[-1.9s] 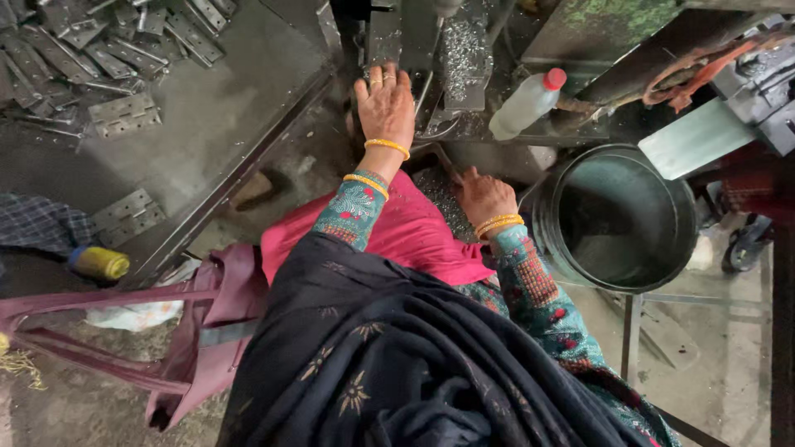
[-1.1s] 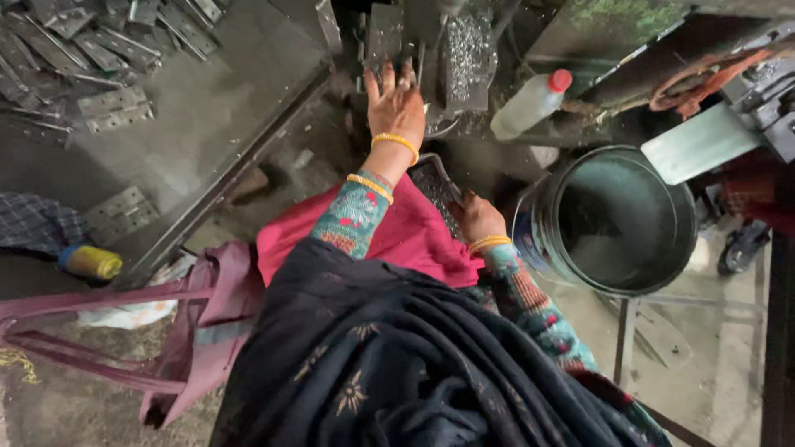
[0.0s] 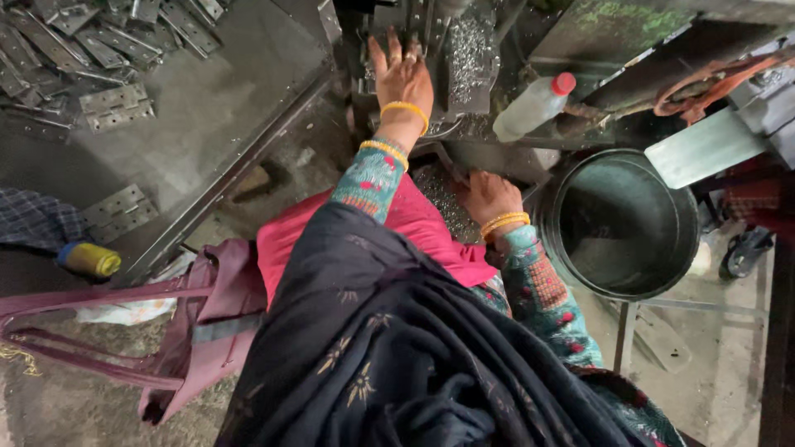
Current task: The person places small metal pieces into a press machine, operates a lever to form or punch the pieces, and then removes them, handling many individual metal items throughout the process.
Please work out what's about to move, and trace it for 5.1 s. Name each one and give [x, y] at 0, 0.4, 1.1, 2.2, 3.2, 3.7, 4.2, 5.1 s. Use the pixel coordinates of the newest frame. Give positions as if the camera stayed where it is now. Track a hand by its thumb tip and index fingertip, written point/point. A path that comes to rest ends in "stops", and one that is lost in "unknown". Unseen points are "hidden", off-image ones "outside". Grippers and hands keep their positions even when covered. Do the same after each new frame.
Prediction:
bent metal press lever: [451, 166] [450, 168] [447, 184] [433, 171] [449, 158] [451, 162] [455, 173] [450, 192]
steel butt hinge: [419, 35] [422, 26] [418, 17] hidden hidden hidden hidden hidden
steel butt hinge: [119, 214] [119, 214] [119, 214] [135, 177] [297, 76] [423, 100] [424, 68] [421, 69]
left hand: [416, 70]/[415, 42] [421, 72]/[417, 47] [420, 75]/[419, 52] [187, 158]/[172, 153] [298, 97]/[292, 80] [437, 128]/[418, 91] [429, 103]/[415, 72] [415, 97]/[412, 73]
right hand: [454, 195]/[474, 193] [456, 193]/[470, 187] [446, 206]/[462, 202] [449, 180]/[464, 173] [461, 167]/[483, 160] [462, 179]/[477, 167] [457, 197]/[477, 196] [450, 209]/[467, 213]

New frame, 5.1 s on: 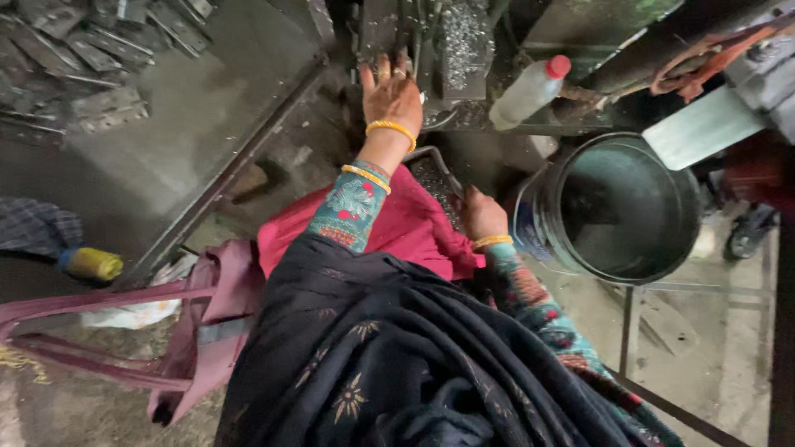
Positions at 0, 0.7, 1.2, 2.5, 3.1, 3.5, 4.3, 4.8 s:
bent metal press lever: [450, 178] [450, 166] [449, 164] [446, 158] [449, 151] [445, 145] [450, 179] [449, 180]
steel butt hinge: [412, 52] [414, 48] [414, 45] [413, 20] [417, 87] [417, 31] [413, 57] [413, 52]
left hand: [409, 82]/[405, 58] [407, 89]/[403, 66] [409, 87]/[411, 63] [407, 61]/[407, 37] [426, 137]/[407, 87] [429, 54]/[425, 33] [420, 90]/[410, 53] [410, 84]/[405, 62]
right hand: [451, 195]/[468, 198] [453, 186]/[473, 185] [453, 188]/[471, 180] [454, 188]/[473, 187] [456, 167]/[471, 162] [461, 160]/[471, 147] [451, 201]/[466, 197] [448, 197]/[466, 194]

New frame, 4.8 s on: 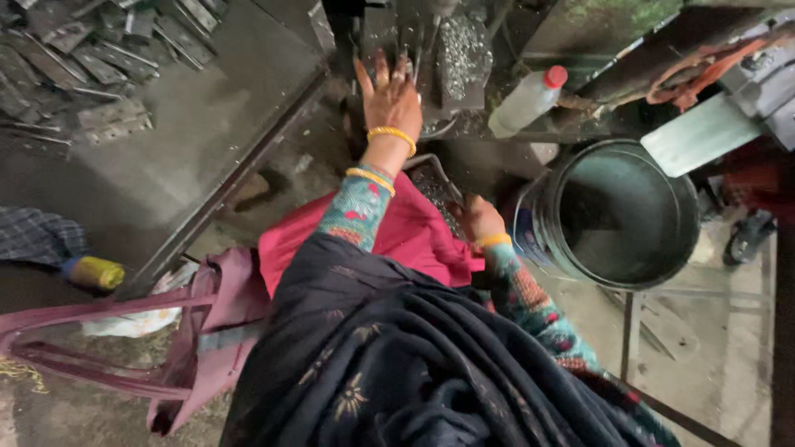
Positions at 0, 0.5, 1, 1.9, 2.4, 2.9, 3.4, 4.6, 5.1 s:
bent metal press lever: [450, 185] [449, 179] [449, 183] [440, 154] [441, 143] [446, 160] [446, 172] [447, 179] [444, 174]
steel butt hinge: [416, 60] [415, 42] [417, 35] hidden hidden hidden hidden hidden hidden
steel butt hinge: [116, 120] [116, 120] [116, 120] [96, 129] [302, 100] [416, 101] [406, 51] [411, 33] [407, 16]
left hand: [412, 91]/[408, 70] [409, 80]/[407, 56] [414, 64]/[411, 39] [145, 134]/[142, 132] [298, 93]/[295, 73] [415, 123]/[411, 100] [408, 83]/[398, 58] [407, 65]/[406, 40] [407, 50]/[406, 30]
right hand: [448, 203]/[466, 200] [453, 200]/[468, 195] [448, 205]/[466, 201] [454, 149]/[476, 147] [450, 145]/[476, 143] [455, 171]/[475, 166] [450, 196]/[467, 196] [450, 199]/[460, 191] [446, 192]/[460, 191]

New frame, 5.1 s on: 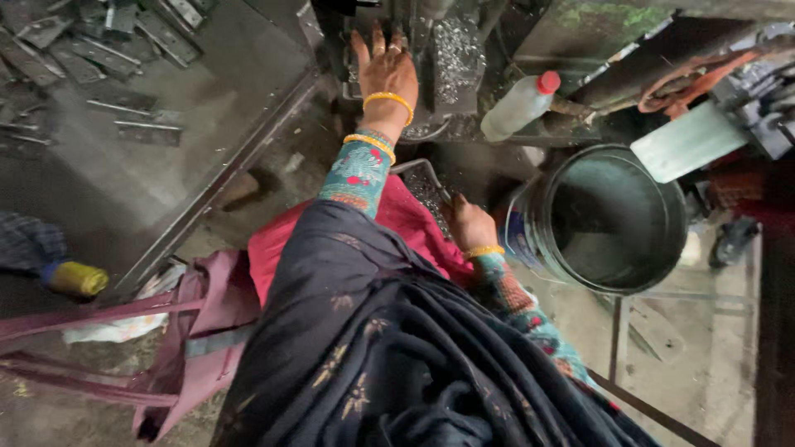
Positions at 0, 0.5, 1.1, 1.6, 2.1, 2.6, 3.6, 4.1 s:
bent metal press lever: [441, 187] [441, 163] [439, 165] [445, 195] [444, 195] [443, 195] [444, 192] [423, 177]
steel butt hinge: [407, 35] [423, 120] [407, 104] [411, 77] [411, 75] [411, 59] hidden hidden
steel butt hinge: [121, 104] [121, 104] [121, 104] [121, 104] [121, 104] [121, 104] [121, 104] [103, 132]
steel butt hinge: [149, 128] [149, 128] [149, 128] [149, 128] [149, 128] [149, 128] [149, 128] [136, 141]
left hand: [406, 67]/[405, 47] [411, 144]/[412, 127] [405, 122]/[400, 99] [411, 109]/[401, 84] [410, 104]/[406, 81] [411, 96]/[410, 75] [409, 89]/[405, 61] [161, 141]/[124, 126]
right hand: [443, 206]/[457, 205] [450, 172]/[470, 174] [453, 171]/[468, 170] [443, 215]/[460, 218] [444, 208]/[463, 220] [446, 207]/[463, 217] [448, 211]/[461, 210] [436, 178]/[458, 173]

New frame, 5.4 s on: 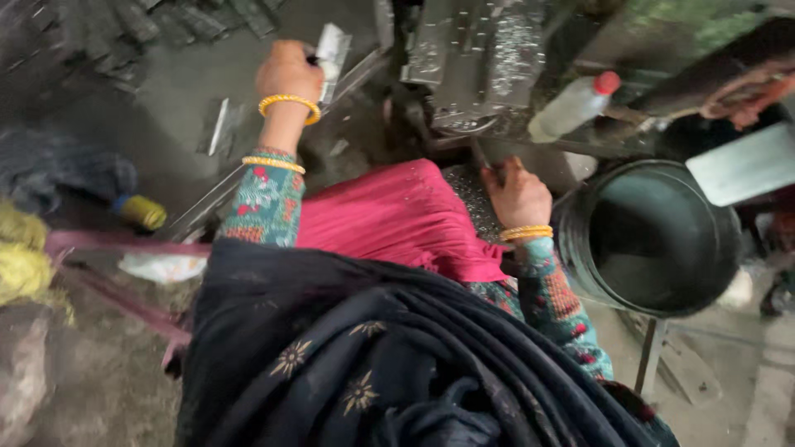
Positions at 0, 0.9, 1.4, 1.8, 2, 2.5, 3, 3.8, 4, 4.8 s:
bent metal press lever: [481, 159] [480, 169] [481, 177] [478, 178] [477, 160] [480, 156] [483, 159] [480, 154] stops
steel butt hinge: [330, 60] [469, 62] [466, 58] [474, 38] [471, 38] [474, 33] [477, 27] [470, 94] [473, 53] [476, 81]
left hand: [314, 72]/[305, 61] [464, 89]/[458, 76] [458, 86]/[454, 73] [459, 75]/[457, 53] [456, 71]/[457, 48] [459, 64]/[459, 46] [459, 66]/[465, 47] [469, 105]/[467, 84] [484, 73]/[478, 62] [486, 107]/[465, 80]
right hand: [486, 170]/[507, 169] [488, 181]/[501, 196] [482, 185]/[498, 208] [483, 190]/[499, 207] [495, 177]/[507, 201] [495, 177]/[508, 192] [494, 178]/[501, 188] [495, 148]/[509, 155] [493, 151]/[507, 156] [488, 157]/[506, 162]

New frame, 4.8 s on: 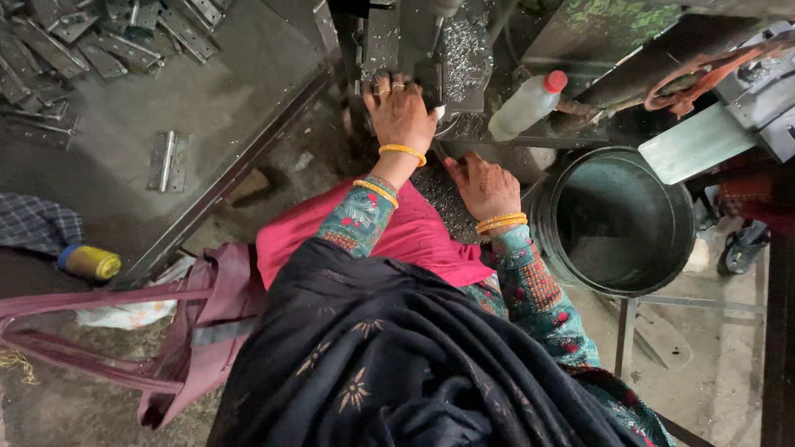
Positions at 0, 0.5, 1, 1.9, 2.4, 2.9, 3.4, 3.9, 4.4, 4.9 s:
bent metal press lever: [441, 155] [441, 153] [438, 154] [442, 176] [443, 158] [442, 169] [439, 165] [455, 171] [461, 151] [482, 132]
steel butt hinge: [425, 92] [427, 89] [424, 88] [414, 71] [418, 67] [415, 59] [417, 45] hidden hidden hidden
left hand: [440, 114]/[416, 91] [426, 107]/[408, 71] [422, 117]/[415, 83] [414, 98]/[405, 71] [413, 92]/[410, 75] [409, 92]/[412, 69] [410, 81]/[409, 58] [403, 101]/[398, 66] [349, 88]/[322, 66] [274, 85]/[238, 71]
right hand: [449, 162]/[469, 165] [446, 164]/[468, 170] [443, 166]/[465, 169] [458, 188]/[469, 208] [456, 170]/[472, 189] [460, 183]/[476, 203] [454, 188]/[462, 188] [467, 199]/[476, 191] [438, 181]/[449, 176] [458, 148]/[473, 142]

